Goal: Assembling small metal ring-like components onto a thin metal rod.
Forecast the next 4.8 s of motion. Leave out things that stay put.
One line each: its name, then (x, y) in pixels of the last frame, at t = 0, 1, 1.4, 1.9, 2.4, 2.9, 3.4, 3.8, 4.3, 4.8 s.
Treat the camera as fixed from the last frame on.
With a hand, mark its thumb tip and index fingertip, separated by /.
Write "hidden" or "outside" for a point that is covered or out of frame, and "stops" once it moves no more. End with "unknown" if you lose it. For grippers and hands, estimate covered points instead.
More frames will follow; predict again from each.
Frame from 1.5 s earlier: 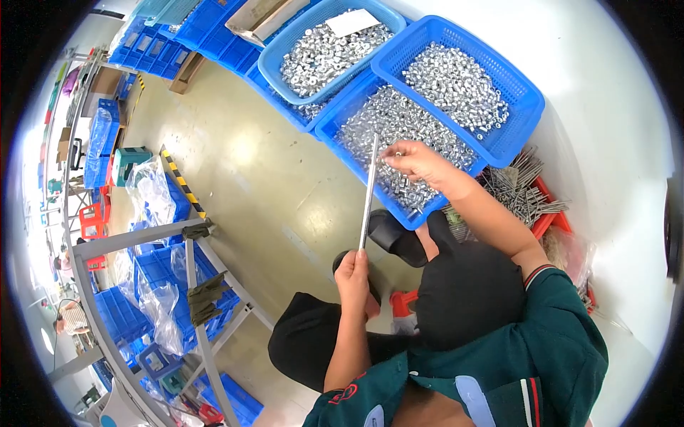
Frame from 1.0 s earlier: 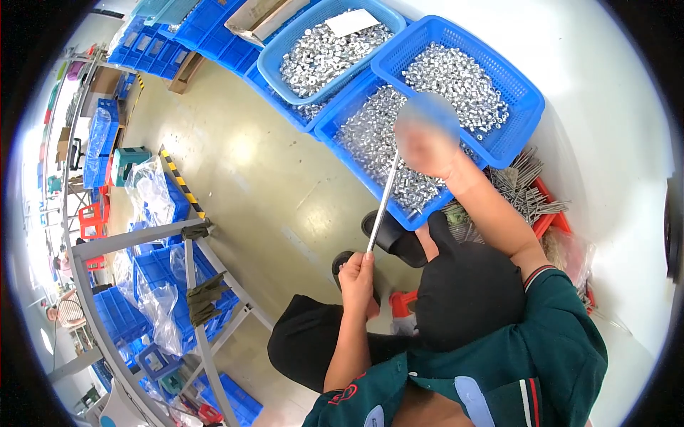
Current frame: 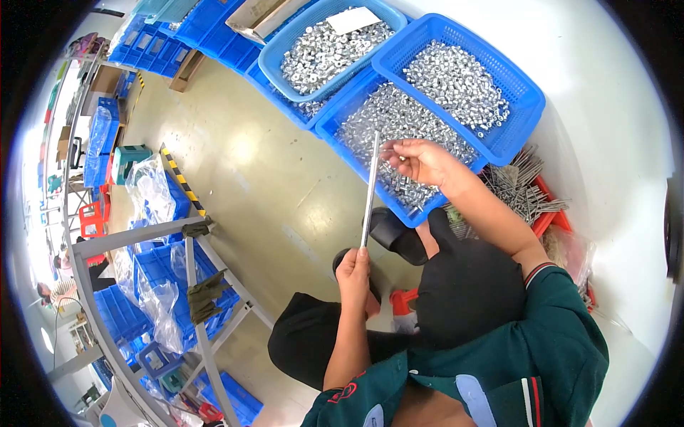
thin metal rod: (371, 192) (384, 197) (376, 194) (381, 194) (385, 195) (385, 196) (384, 197) (375, 193) (386, 195) (382, 197)
handful of small metal rings: (400, 156) (412, 146) (414, 147) (416, 148) (418, 149) (412, 147) (406, 151) (402, 154) (413, 145) (408, 157)
right hand: (396, 144)/(387, 147) (399, 133)/(396, 146) (383, 154)/(388, 166) (409, 128)/(402, 136) (407, 126)/(401, 136) (401, 130)/(400, 142) (396, 133)/(395, 143) (398, 138)/(393, 143) (410, 121)/(403, 130) (398, 141)/(391, 145)

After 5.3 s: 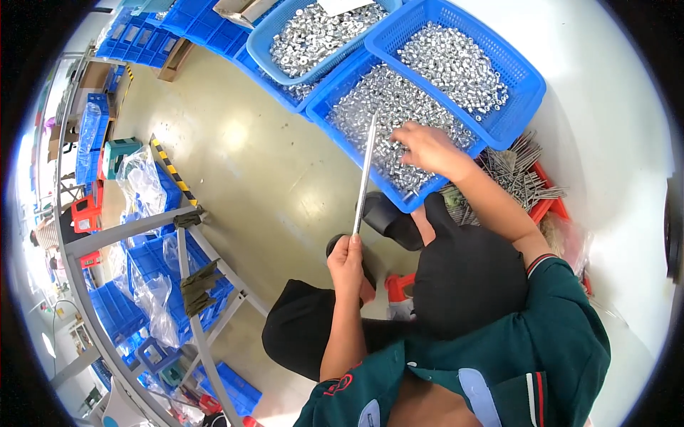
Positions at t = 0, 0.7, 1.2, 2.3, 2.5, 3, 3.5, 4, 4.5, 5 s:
thin metal rod: (364, 177) (376, 178) (383, 180) (372, 178) (373, 178) (373, 179) (380, 180) (383, 181) (380, 184) (369, 170)
handful of small metal rings: (407, 135) (411, 128) (410, 130) (398, 134) (400, 137) (403, 130) (411, 132) (412, 134) (407, 134) (396, 144)
right hand: (403, 157)/(397, 139) (405, 109)/(397, 117) (405, 110)/(397, 116) (395, 118)/(387, 115) (393, 124)/(384, 121) (401, 117)/(392, 119) (403, 111)/(398, 117) (400, 114)/(399, 124) (397, 118)/(397, 128) (394, 140)/(379, 139)

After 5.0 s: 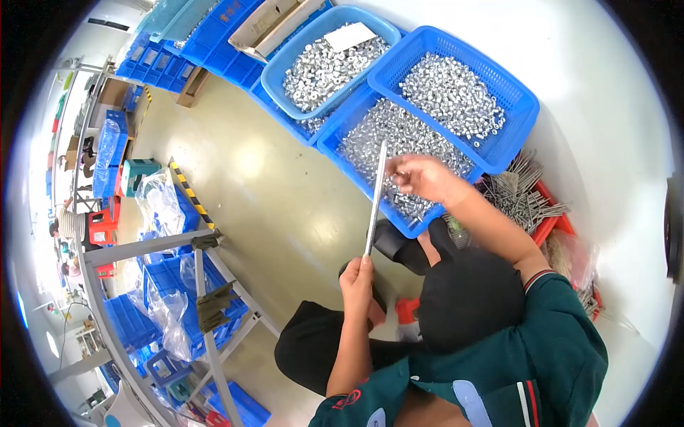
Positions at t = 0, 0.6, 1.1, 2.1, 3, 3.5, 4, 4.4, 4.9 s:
thin metal rod: (376, 200) (393, 157) (383, 202) (389, 211) (386, 212) (373, 205) (384, 207) (388, 210) (375, 207)
handful of small metal rings: (400, 175) (410, 158) (419, 142) (415, 164) (410, 167) (413, 164) (415, 162) (416, 163) (400, 174)
left hand: (365, 255)/(373, 269) (365, 229)/(373, 243) (362, 263)/(374, 275) (370, 266)/(370, 275) (369, 266)/(369, 274) (364, 260)/(369, 274) (369, 262)/(373, 273) (370, 264)/(372, 273) (364, 261)/(368, 275)
right hand: (398, 172)/(385, 171) (399, 142)/(382, 155) (415, 121)/(401, 126) (404, 144)/(396, 152) (402, 152)/(401, 153) (390, 199)/(377, 193) (409, 143)/(404, 148) (404, 149)/(403, 153) (399, 173)/(389, 169)

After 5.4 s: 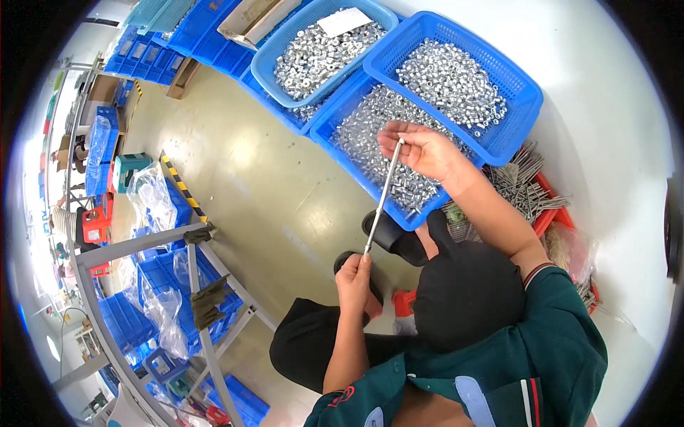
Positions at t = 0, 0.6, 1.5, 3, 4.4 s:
thin metal rod: (384, 197) (381, 198) (365, 192) (383, 197) (378, 196)
handful of small metal rings: (402, 141) (396, 147) hidden (412, 153) (414, 155)
right hand: (404, 133)/(391, 125) (397, 135)/(385, 136) (406, 197)/(396, 179) (401, 131)/(389, 137) (405, 138)/(394, 144)

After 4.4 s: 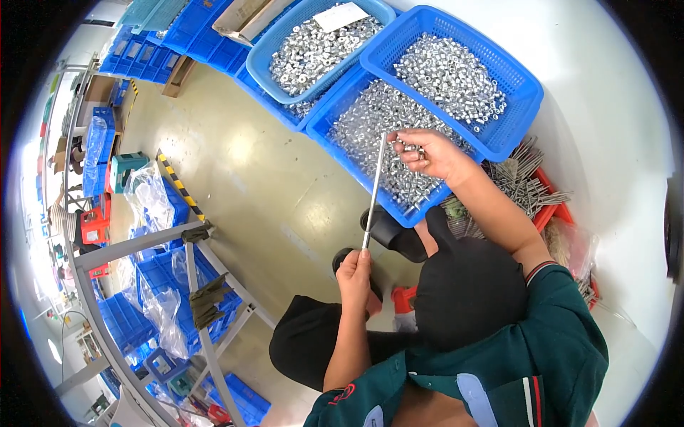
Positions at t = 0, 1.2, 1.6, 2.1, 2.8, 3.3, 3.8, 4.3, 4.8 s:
right hand: (402, 133)/(392, 140) (398, 139)/(388, 145) (403, 132)/(393, 137) (395, 131)/(393, 141) (401, 118)/(395, 133) (396, 122)/(392, 138) (378, 177)/(381, 183) (405, 129)/(398, 134) (399, 126)/(396, 137)

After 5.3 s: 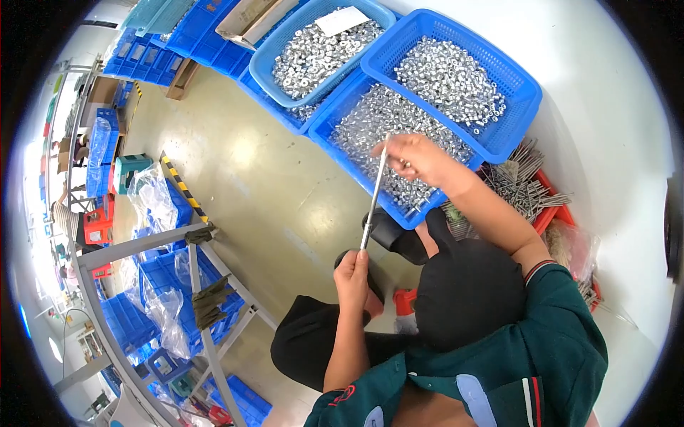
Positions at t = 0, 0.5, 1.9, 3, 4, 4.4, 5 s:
handful of small metal rings: (404, 161) (413, 150) stops
right hand: (385, 150)/(377, 162) (402, 135)/(394, 141) (396, 139)/(389, 138) (399, 140)/(390, 146) (377, 181)/(371, 186) (397, 137)/(389, 146) (396, 134)/(387, 145)

